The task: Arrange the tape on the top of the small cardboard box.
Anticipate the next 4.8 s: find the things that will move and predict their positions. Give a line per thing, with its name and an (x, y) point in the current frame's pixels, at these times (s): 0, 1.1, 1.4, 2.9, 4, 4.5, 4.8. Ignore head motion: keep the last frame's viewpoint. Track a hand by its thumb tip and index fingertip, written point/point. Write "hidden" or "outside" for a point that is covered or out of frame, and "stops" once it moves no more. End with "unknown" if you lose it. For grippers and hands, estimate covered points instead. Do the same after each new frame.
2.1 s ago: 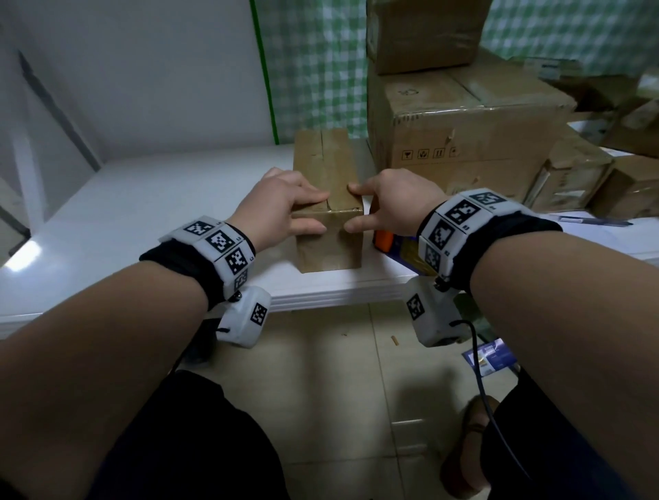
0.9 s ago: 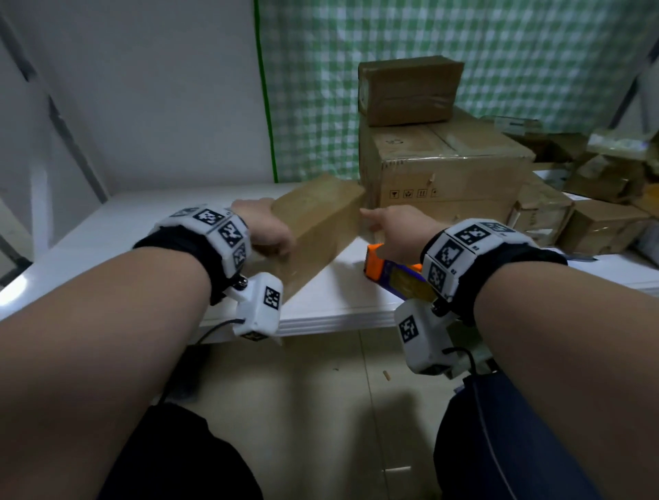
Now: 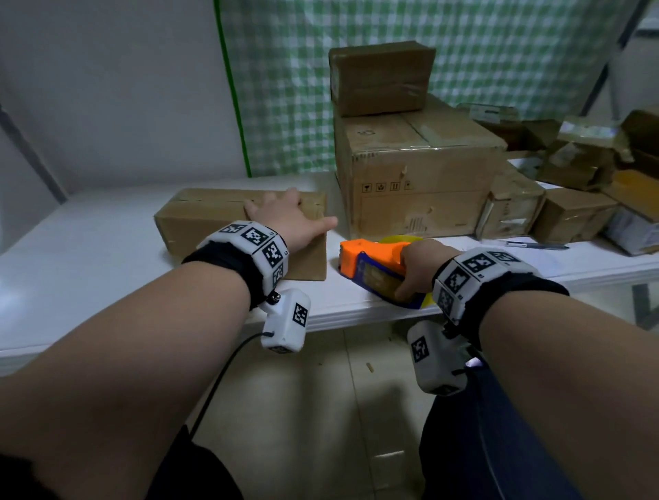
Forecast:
long narrow cardboard box: (239, 229) (298, 241) stops
orange and blue tape dispenser: (389, 268) (350, 188) (357, 192) (325, 250) (280, 256) (288, 252) (272, 246)
left hand: (336, 218)/(299, 199) (262, 169)/(278, 190) (274, 166)/(280, 177) (225, 235)/(222, 251) (247, 255)/(247, 273) (219, 214)/(250, 233) (215, 208)/(265, 238)
right hand: (392, 297)/(403, 276) (367, 116)/(373, 148) (371, 125)/(373, 157) (300, 182)/(332, 197) (294, 188)/(333, 197) (295, 187)/(334, 195) (306, 194)/(318, 185)

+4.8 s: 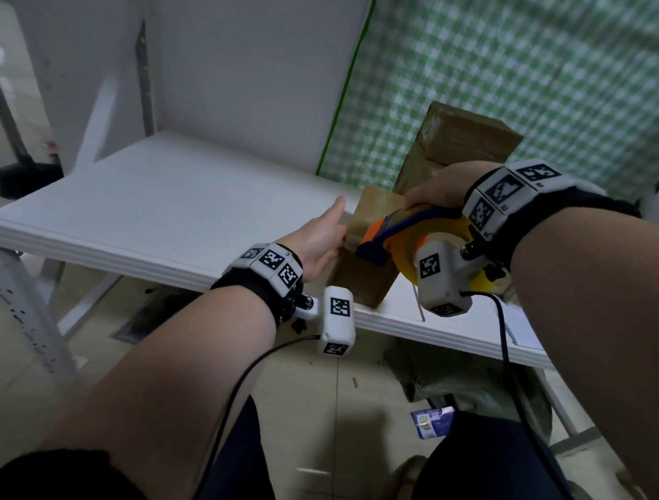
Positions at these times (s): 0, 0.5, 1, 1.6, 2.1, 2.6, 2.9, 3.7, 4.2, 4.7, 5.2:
long narrow cardboard box: (371, 247) (371, 247) (370, 245) (371, 242) (373, 239) stops
orange and blue tape dispenser: (424, 245) (416, 242) (440, 254) (508, 266) (544, 290) (522, 288) (519, 296) (549, 313) (508, 297) (532, 297) (533, 298)
left hand: (344, 198)/(355, 235) (355, 224)/(342, 253) (358, 266)/(375, 227) (355, 258)/(380, 223) (356, 257)/(376, 221) (370, 275)/(398, 224) (374, 286)/(399, 227) (399, 248)/(396, 225) (396, 258)/(400, 224) (391, 266)/(401, 222) (383, 272)/(401, 224)
right hand: (418, 214)/(426, 210) (417, 215)/(419, 206) (417, 213)/(430, 215) (450, 216)/(447, 225) (465, 239)/(476, 265) (450, 239)/(459, 265) (455, 247)/(452, 273) (456, 265)/(470, 287) (448, 263)/(435, 265) (456, 257)/(454, 269) (463, 278)/(479, 287)

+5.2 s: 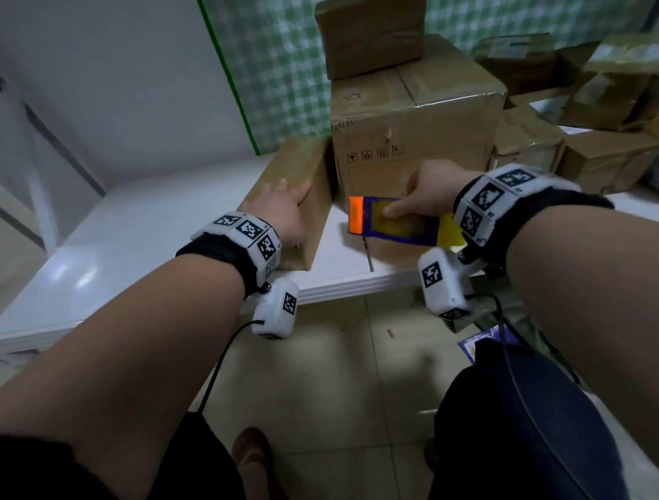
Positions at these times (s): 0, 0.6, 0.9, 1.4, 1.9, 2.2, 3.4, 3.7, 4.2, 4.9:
long narrow cardboard box: (295, 200) (284, 202) (274, 205) (274, 206) (272, 207) (274, 206) (278, 205) (276, 207) (272, 207) (263, 213)
orange and blue tape dispenser: (404, 222) (323, 244) stops
left hand: (303, 241)/(308, 178) (269, 241)/(292, 188) (279, 225)/(289, 194) (286, 225)/(290, 199) (280, 233)/(292, 206) (273, 240)/(286, 202) (285, 222)/(290, 210) (277, 220)/(284, 214) (257, 239)/(283, 211) (243, 246)/(271, 206)
right hand: (380, 212)/(413, 210) (338, 214)/(356, 196) (299, 219)/(285, 200) (295, 218)/(292, 205) (296, 224)/(293, 207) (292, 230)/(297, 210) (290, 229)/(299, 210) (284, 229)/(298, 207) (280, 225)/(294, 205) (279, 212)/(304, 209)

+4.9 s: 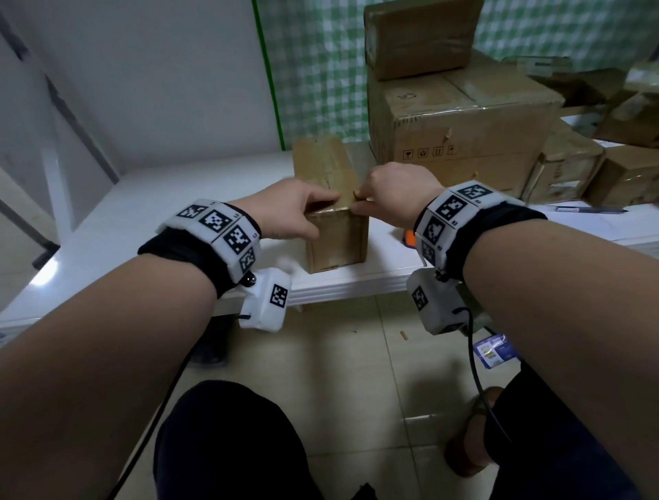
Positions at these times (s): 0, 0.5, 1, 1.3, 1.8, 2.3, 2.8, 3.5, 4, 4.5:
left hand: (312, 233)/(337, 194) (306, 237)/(321, 189) (311, 238)/(324, 190) (318, 232)/(324, 189) (319, 215)/(323, 193) (338, 204)/(324, 199) (334, 217)/(335, 183) (354, 212)/(336, 187) (372, 212)/(325, 206) (359, 221)/(331, 198)
right hand: (348, 201)/(366, 200) (320, 206)/(371, 204) (316, 201)/(367, 205) (317, 201)/(368, 206) (335, 177)/(378, 208) (351, 185)/(368, 203) (349, 190)/(371, 208) (355, 186)/(369, 209) (361, 188)/(369, 214) (353, 204)/(358, 194)

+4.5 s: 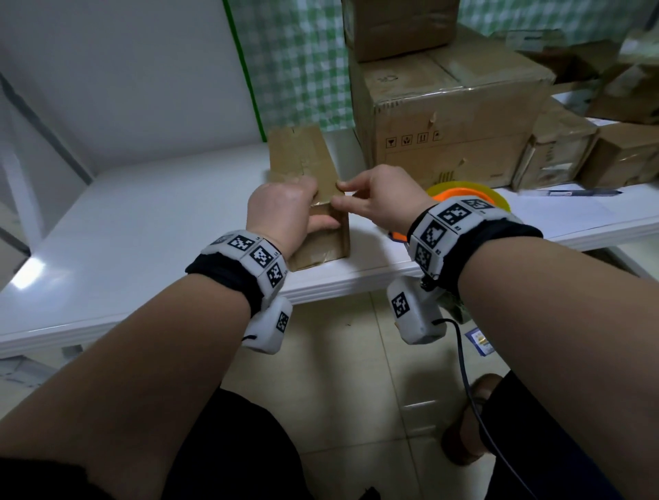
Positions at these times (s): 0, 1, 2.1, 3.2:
long narrow cardboard box: (309, 195) (281, 204) (260, 189) (470, 19)
left hand: (340, 217)/(310, 193) (294, 189)/(310, 184) (195, 155)/(170, 162) (404, 44)/(360, 6)
right hand: (332, 199)/(339, 188) (297, 240)/(321, 178) (355, 215)/(308, 129) (494, 97)/(512, 8)

